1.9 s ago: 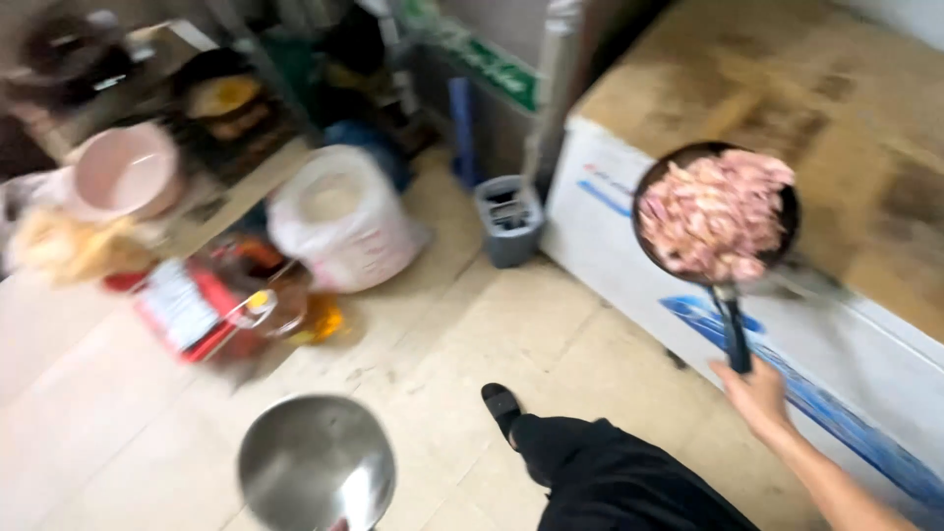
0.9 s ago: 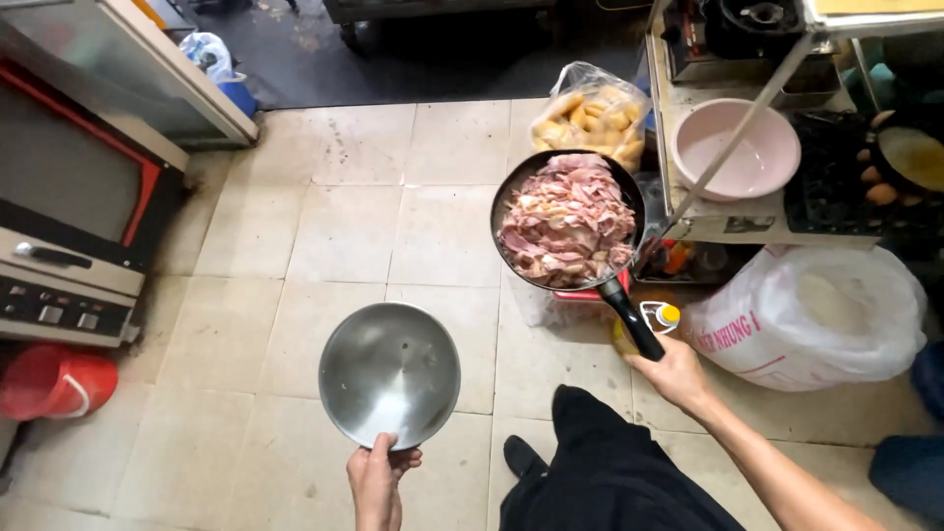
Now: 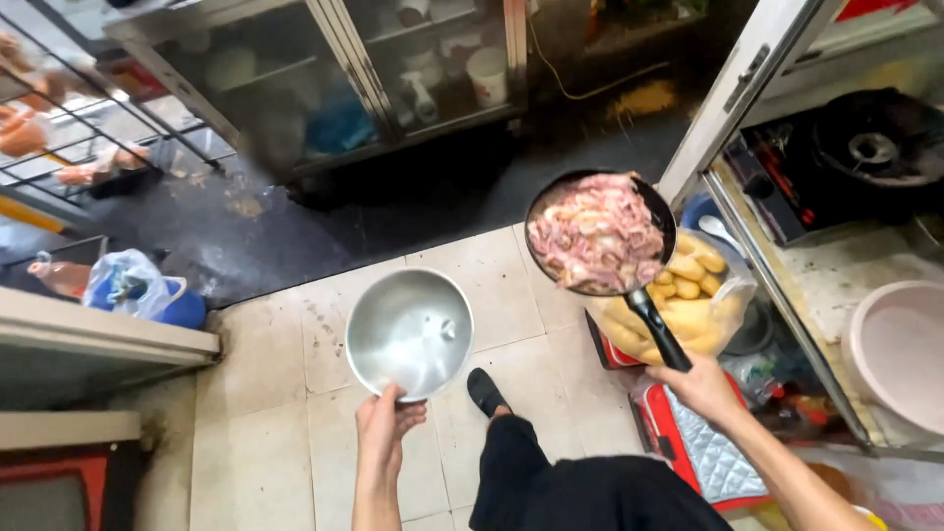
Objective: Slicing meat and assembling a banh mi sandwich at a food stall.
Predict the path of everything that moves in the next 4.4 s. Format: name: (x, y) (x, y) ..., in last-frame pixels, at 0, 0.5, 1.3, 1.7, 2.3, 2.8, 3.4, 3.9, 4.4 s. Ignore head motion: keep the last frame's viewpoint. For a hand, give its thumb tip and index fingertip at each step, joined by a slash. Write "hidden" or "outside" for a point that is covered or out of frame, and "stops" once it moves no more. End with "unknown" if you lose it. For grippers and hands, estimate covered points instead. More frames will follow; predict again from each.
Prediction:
black frying pan of sliced meat: (600, 233) (521, 94) outside (513, 11) (645, 158) (758, 172) (897, 127) (905, 122) (907, 121)
steel mixing bowl: (409, 333) (343, 80) outside stops
left hand: (400, 392)/(412, 396) (314, 102)/(328, 117) outside (467, 35)/(484, 21) (702, 169)/(711, 168) (813, 189)/(816, 195) (789, 153)/(793, 152) (696, 201)/(695, 205) (716, 219)/(717, 223)
right hand: (653, 375)/(663, 380) (550, 220)/(561, 229) (447, 111)/(452, 125) (444, 152)/(444, 164) (528, 278)/(524, 293) (630, 301)/(630, 319) (792, 244)/(795, 258) (819, 206)/(820, 216) (786, 295)/(767, 305)

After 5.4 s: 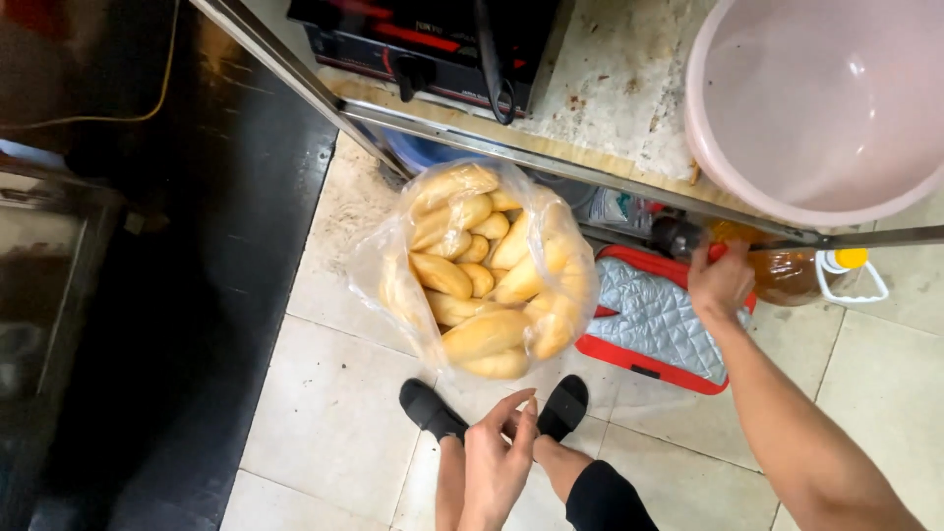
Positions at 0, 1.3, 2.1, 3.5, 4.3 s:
fish sauce bottle: (679, 239) outside outside (418, 399) (626, 95)

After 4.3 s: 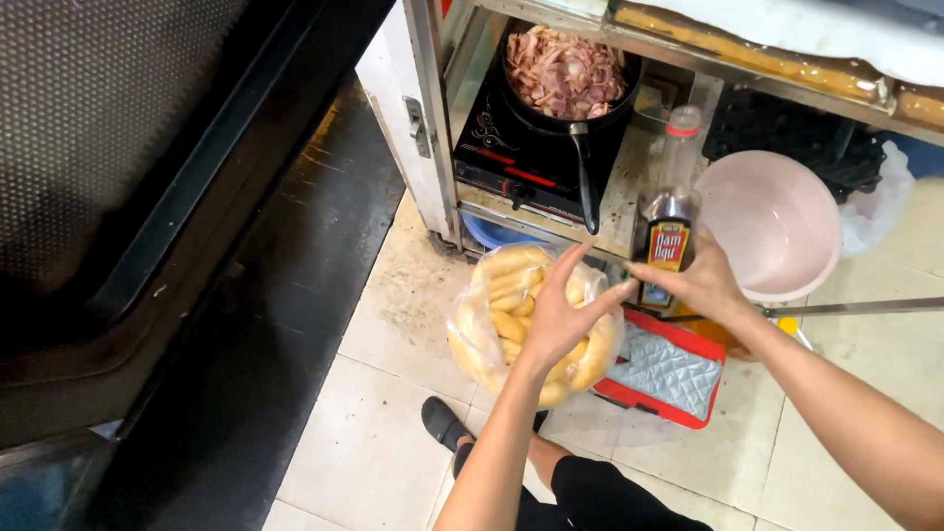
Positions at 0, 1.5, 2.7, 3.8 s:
fish sauce bottle: (667, 229) (683, 138) (556, 386) outside
left hand: (625, 299)/(592, 248) (464, 399)/(456, 387) (607, 450)/(551, 367) outside
right hand: (638, 272)/(657, 230) (673, 178)/(714, 166) (575, 459)/(553, 358) outside

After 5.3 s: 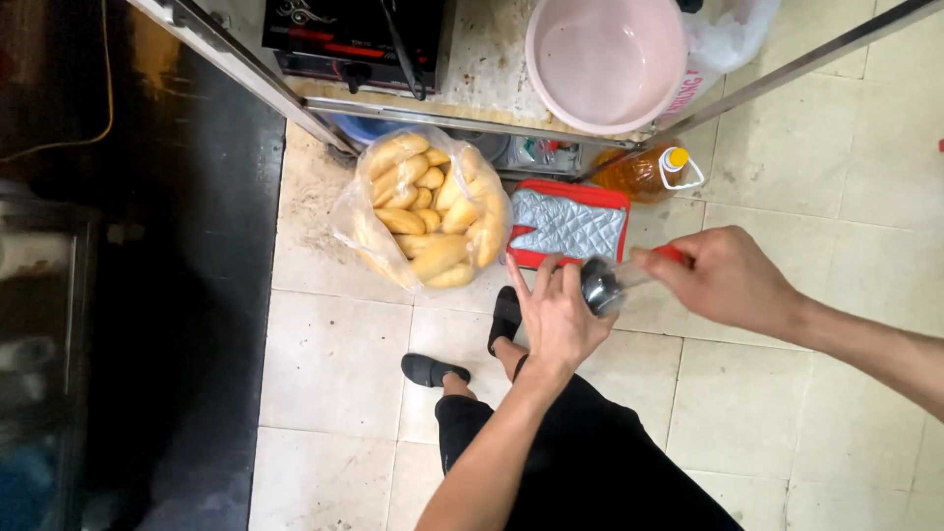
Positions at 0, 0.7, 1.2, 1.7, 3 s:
fish sauce bottle: (608, 283) (580, 182) (572, 152) hidden hidden
red bottle cap: (667, 257) (619, 191) (593, 154) hidden hidden
black stove knob: (354, 74) (354, 74) (354, 74) (354, 74) (372, 84)
left hand: (611, 315)/(585, 275) (479, 295)/(449, 275) unknown
right hand: (641, 281)/(673, 290) (599, 189)/(608, 182) (583, 150)/(591, 148) (568, 178)/(573, 167) (352, 96)/(356, 95)

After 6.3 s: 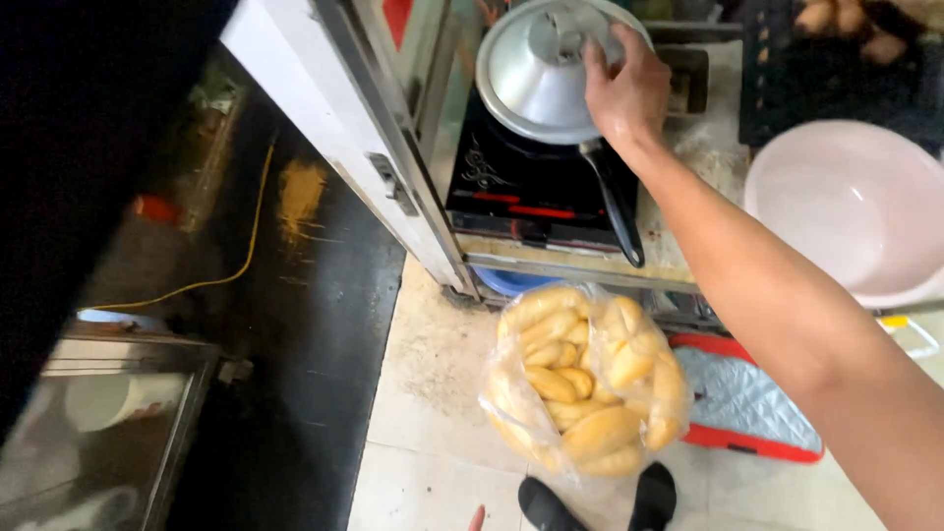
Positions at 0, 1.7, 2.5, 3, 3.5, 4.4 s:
silver quilted oven mitt: (745, 401) outside hidden hidden hidden hidden
left hand: (440, 512)/(469, 465) outside unknown
right hand: (585, 58)/(609, 42) outside unknown

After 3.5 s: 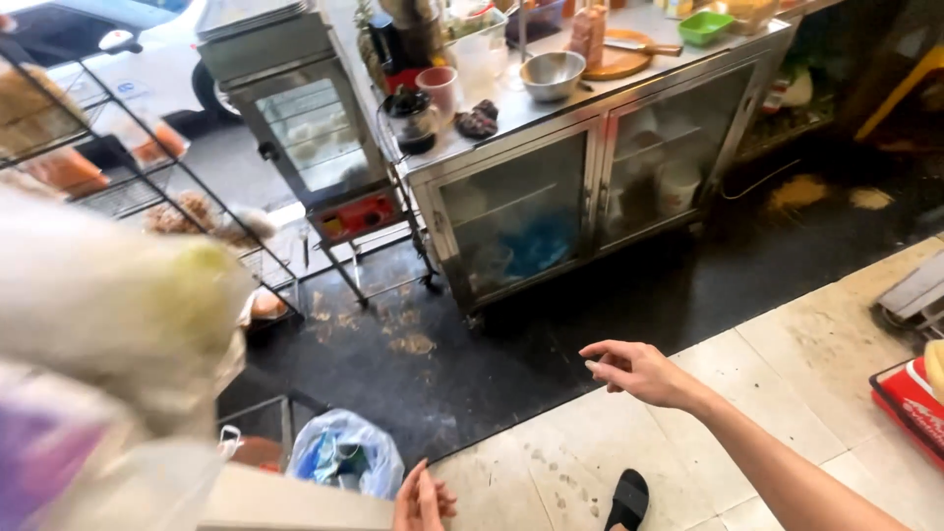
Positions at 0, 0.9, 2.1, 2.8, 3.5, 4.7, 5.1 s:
wooden-handled knife: (639, 46) (639, 46) (636, 50) outside outside stops
block of meat on a wooden stick: (588, 35) (588, 35) (582, 38) (585, 24) (589, 4) stops
right hand: (593, 367)/(584, 353) (684, 84)/(676, 85) (658, 85)/(655, 68) (640, 19)/(640, 2) outside outside outside

